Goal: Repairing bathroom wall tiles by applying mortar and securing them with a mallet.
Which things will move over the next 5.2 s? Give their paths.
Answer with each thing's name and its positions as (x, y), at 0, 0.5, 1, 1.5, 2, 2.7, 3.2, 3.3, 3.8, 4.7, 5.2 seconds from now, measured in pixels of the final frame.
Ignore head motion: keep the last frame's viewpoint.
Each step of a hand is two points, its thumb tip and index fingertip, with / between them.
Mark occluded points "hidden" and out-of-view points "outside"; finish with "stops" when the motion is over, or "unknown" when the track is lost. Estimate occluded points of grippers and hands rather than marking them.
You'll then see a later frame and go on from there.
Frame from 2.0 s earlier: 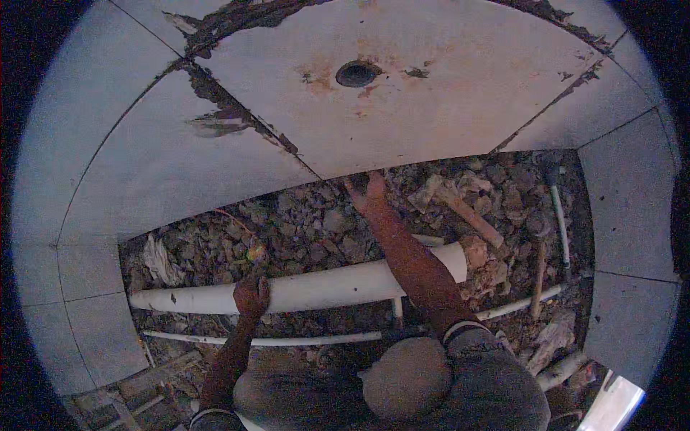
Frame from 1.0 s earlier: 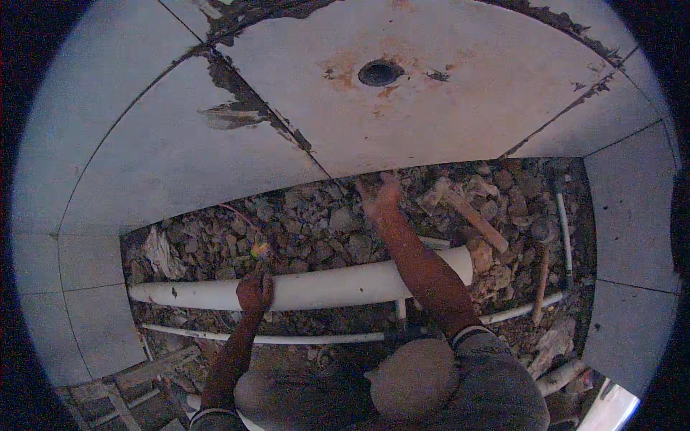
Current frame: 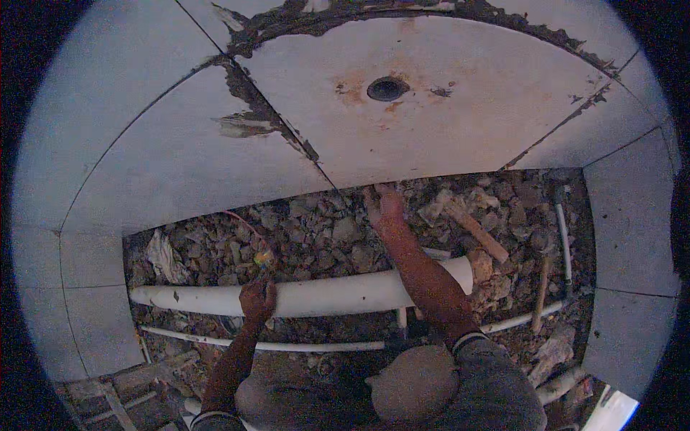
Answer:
right hand: (380, 188)/(387, 176) (382, 190)/(385, 180) (387, 187)/(389, 181) (390, 186)/(390, 174) (392, 185)/(395, 175) (402, 187)/(400, 179) (388, 193)/(394, 175) (387, 192)/(392, 174) (401, 187)/(402, 178) (393, 178)/(392, 175) (402, 183)/(402, 181)

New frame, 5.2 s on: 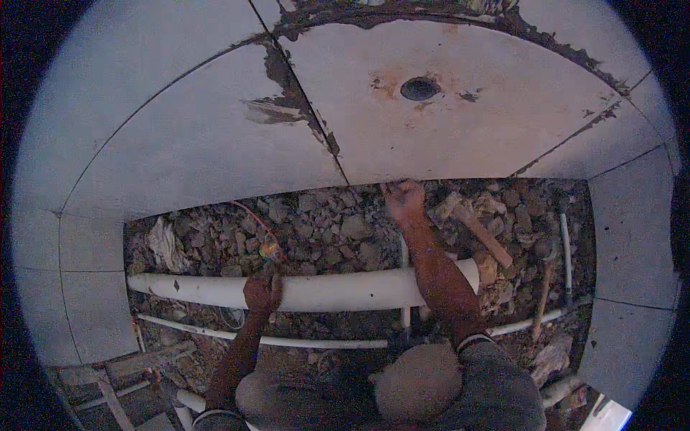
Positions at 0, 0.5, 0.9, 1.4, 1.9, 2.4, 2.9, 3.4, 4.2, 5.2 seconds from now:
right hand: (404, 183)/(404, 182) (411, 180)/(410, 174) (418, 182)/(417, 176) (413, 180)/(414, 169) (420, 181)/(420, 166) (424, 182)/(423, 169) (416, 180)/(415, 166) (412, 181)/(410, 173) (398, 188)/(395, 181) (414, 200)/(403, 199)

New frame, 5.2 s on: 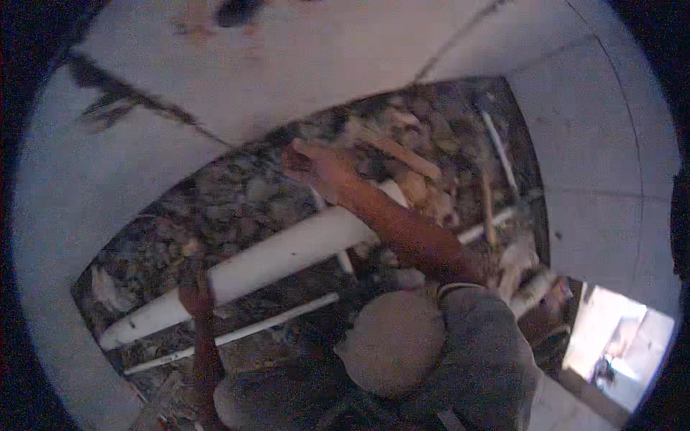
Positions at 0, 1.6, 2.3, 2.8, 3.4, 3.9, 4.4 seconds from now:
steel trowel with wooden handle: hidden (462, 225) (407, 110) (432, 70) (435, 40) (512, 36) (499, 36)
left hand: (207, 274)/(196, 265) (327, 302)/(316, 275) (328, 303)/(313, 270) (327, 305)/(319, 269) (336, 311)/(332, 275) (334, 316)/(331, 274) (333, 312)/(325, 274)
right hand: (314, 137)/(302, 140) (488, 284)/(499, 264) (394, 124)/(375, 126) (395, 95)/(379, 95) (399, 100)/(408, 86) (475, 72)/(485, 68) (473, 81)/(477, 78)

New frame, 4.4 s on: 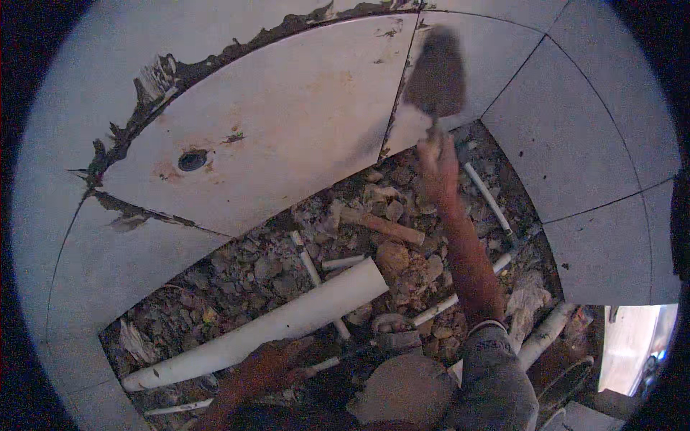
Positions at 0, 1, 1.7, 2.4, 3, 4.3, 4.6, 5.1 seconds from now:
steel trowel with wooden handle: (436, 88) (416, 130) (421, 138) (450, 160) (414, 150) (472, 91) (435, 71) (410, 76)
left hand: (310, 371)/(307, 341) (307, 370)/(307, 341) (313, 369)/(309, 352) (310, 376)/(307, 342) (319, 392)/(311, 358) (326, 384)/(322, 349) stops
right hand: (419, 146)/(427, 139) (411, 170)/(419, 163) (402, 173)/(407, 165) (463, 201)/(470, 185) (454, 148)/(453, 139) (473, 146)/(475, 136) (427, 131)/(428, 123) (387, 147)/(395, 134)

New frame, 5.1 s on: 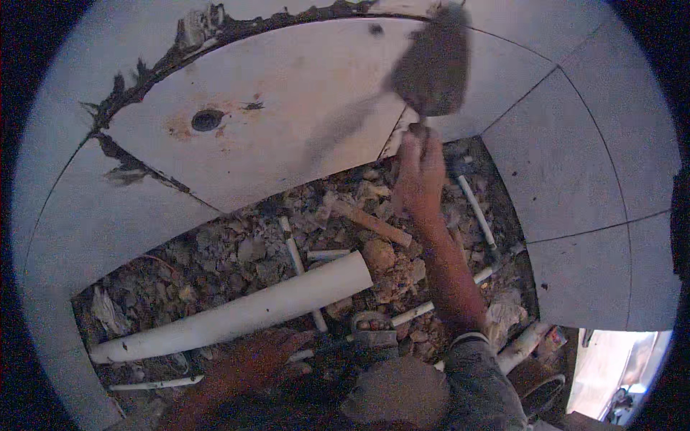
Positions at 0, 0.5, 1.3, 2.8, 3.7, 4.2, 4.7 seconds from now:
steel trowel with wooden handle: (430, 79) (360, 79) (311, 45) (316, 110) (241, 150) (264, 137) (290, 68)
left hand: (304, 369)/(304, 336) (300, 370)/(305, 337) (321, 372)/(317, 334) (328, 379)/(333, 344) (321, 377)/(328, 348) (322, 376)/(333, 343) (326, 377)/(334, 346)
right hand: (396, 141)/(405, 131) (365, 150)/(376, 136) (298, 139)/(312, 126) (301, 206)/(308, 182) (212, 250)/(216, 222) (239, 237)/(235, 220) (242, 183)/(251, 174)

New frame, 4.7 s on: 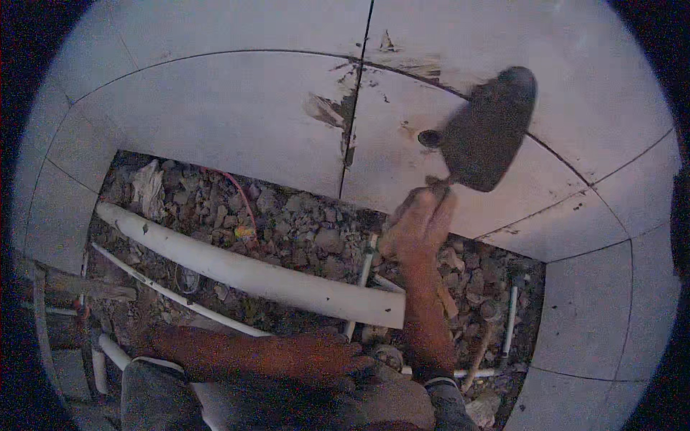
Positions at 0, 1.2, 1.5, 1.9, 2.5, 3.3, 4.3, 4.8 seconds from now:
steel trowel with wooden handle: (482, 145) (331, 142) (355, 158) (388, 170) (387, 170) (385, 161) (385, 139) (383, 164)
right hand: (400, 197)/(402, 193) (343, 214)/(348, 197) (398, 241)/(366, 230) (369, 248)/(379, 236) (360, 233)/(376, 221) (387, 225)/(397, 207) (368, 204)/(377, 195) (385, 217)/(394, 205)

